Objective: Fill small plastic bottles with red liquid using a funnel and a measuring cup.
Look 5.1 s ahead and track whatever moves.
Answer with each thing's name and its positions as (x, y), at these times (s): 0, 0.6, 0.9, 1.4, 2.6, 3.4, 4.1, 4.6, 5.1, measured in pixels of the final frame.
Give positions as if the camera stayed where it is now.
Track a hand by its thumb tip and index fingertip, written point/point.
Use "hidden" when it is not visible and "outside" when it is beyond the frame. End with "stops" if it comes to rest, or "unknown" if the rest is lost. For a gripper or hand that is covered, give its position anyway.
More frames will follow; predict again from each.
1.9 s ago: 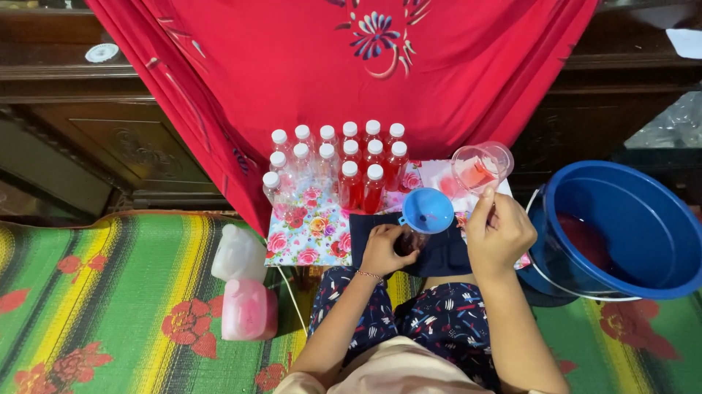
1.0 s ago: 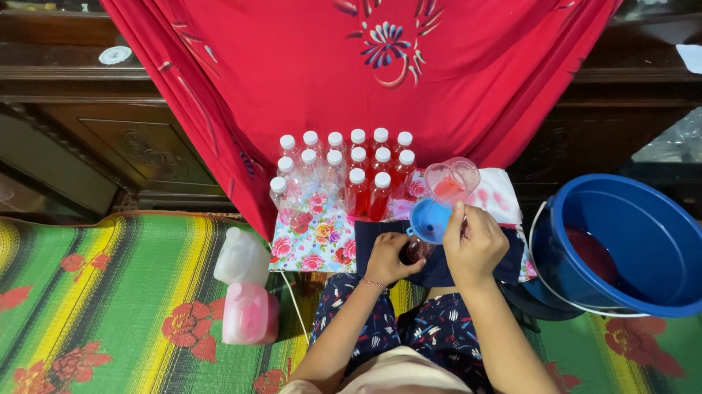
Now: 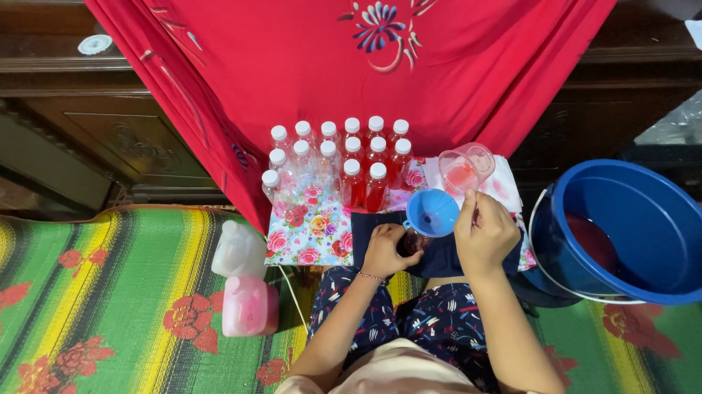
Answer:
clear plastic measuring cup: (466, 169) (477, 180) (476, 182) (455, 178) (457, 167) (450, 199) (454, 176) (447, 187) (439, 194)
right hand: (472, 190)/(469, 206) (484, 202)/(480, 214) (484, 207)/(478, 220) (465, 202)/(461, 216) (461, 189)/(464, 195) (456, 219)/(461, 226) (464, 196)/(469, 201) (458, 205)/(465, 213) (456, 209)/(461, 217)

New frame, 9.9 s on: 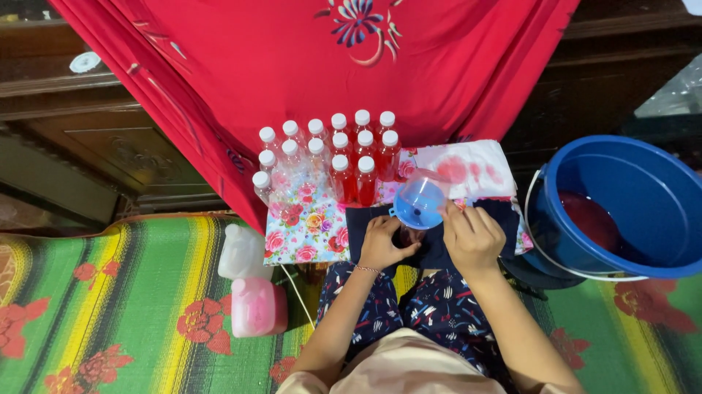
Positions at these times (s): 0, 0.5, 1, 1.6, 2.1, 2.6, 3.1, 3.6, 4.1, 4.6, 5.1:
clear plastic measuring cup: (424, 190) (419, 197) (422, 193) (421, 200) (422, 197) (428, 191) (444, 184) (602, 158) (590, 196) (585, 208) (581, 211)
right hand: (440, 207)/(448, 208) (437, 207)/(444, 208) (439, 209)/(444, 206) (436, 212)/(441, 211) (438, 210)/(444, 213) (444, 206)/(449, 210) (458, 198)/(449, 212) (607, 173)/(588, 183) (601, 197)/(617, 205) (605, 206)/(613, 204) (596, 215)/(598, 215)

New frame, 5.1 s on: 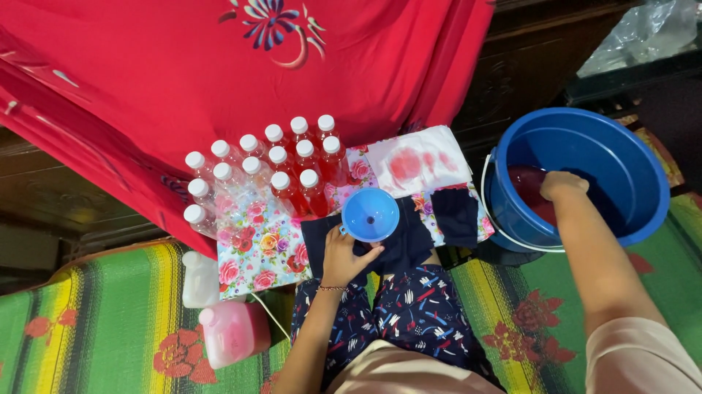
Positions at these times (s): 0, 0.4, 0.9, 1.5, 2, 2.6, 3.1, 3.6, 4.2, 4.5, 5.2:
clear plastic measuring cup: (537, 184) (526, 183) (529, 164) (540, 159) (543, 158) (545, 159) (547, 157) (551, 156) (518, 166) (548, 179) (550, 137)
right hand: (551, 187)/(554, 186) (533, 186)/(532, 184) (540, 162)/(550, 158) (549, 156)/(554, 159) (550, 156)/(554, 159) (552, 157)/(555, 160) (555, 154)/(558, 158) (561, 155)/(563, 160) (531, 165)/(531, 169) (556, 170)/(576, 178) (569, 152)/(560, 159)

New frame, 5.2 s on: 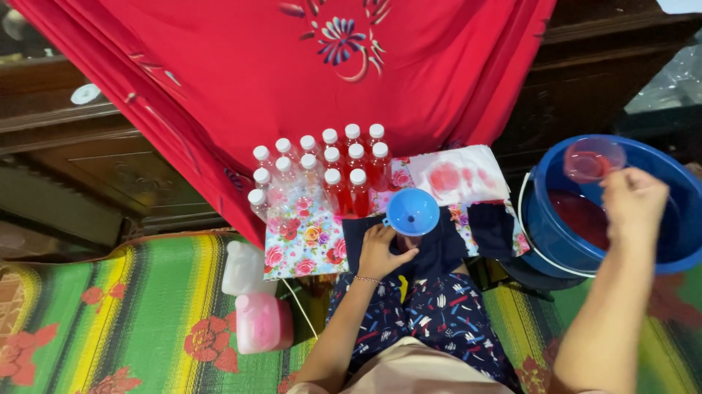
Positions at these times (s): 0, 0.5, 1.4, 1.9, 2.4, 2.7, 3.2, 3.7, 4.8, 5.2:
clear plastic measuring cup: (593, 160) (448, 189) (430, 195) (425, 185) (425, 183) (430, 184) (427, 189) (427, 189) (423, 193) (416, 195)
right hand: (614, 176)/(604, 182) (466, 206)/(462, 220) (445, 208)/(444, 229) (441, 196)/(442, 220) (444, 194)/(444, 216) (444, 198)/(446, 215) (441, 205)/(440, 219) (442, 204)/(441, 218) (438, 207)/(436, 220) (432, 209)/(431, 224)

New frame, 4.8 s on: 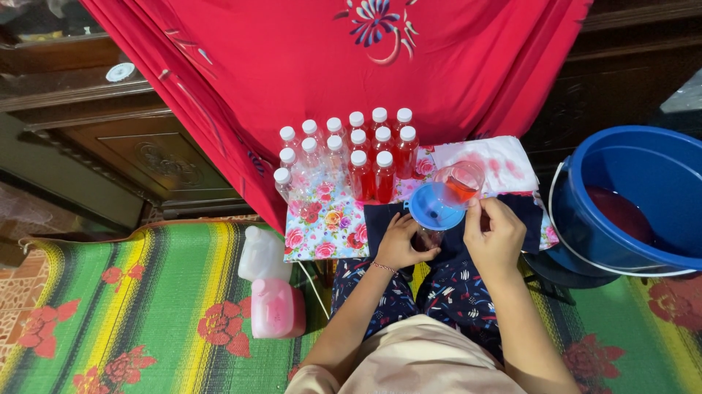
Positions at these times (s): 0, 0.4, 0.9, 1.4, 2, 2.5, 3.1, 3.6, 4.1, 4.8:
clear plastic measuring cup: (457, 184) (449, 186) (441, 187) (442, 183) (445, 177) (450, 176) (456, 175) (462, 176) stops
right hand: (473, 199)/(470, 213) (466, 201)/(463, 217) (458, 200)/(457, 216) (458, 195)/(456, 212) (462, 190)/(459, 210) (466, 187)/(463, 209) (470, 188)/(466, 207) (475, 191)/(471, 208) (481, 192)/(475, 210) (477, 198)/(472, 211)

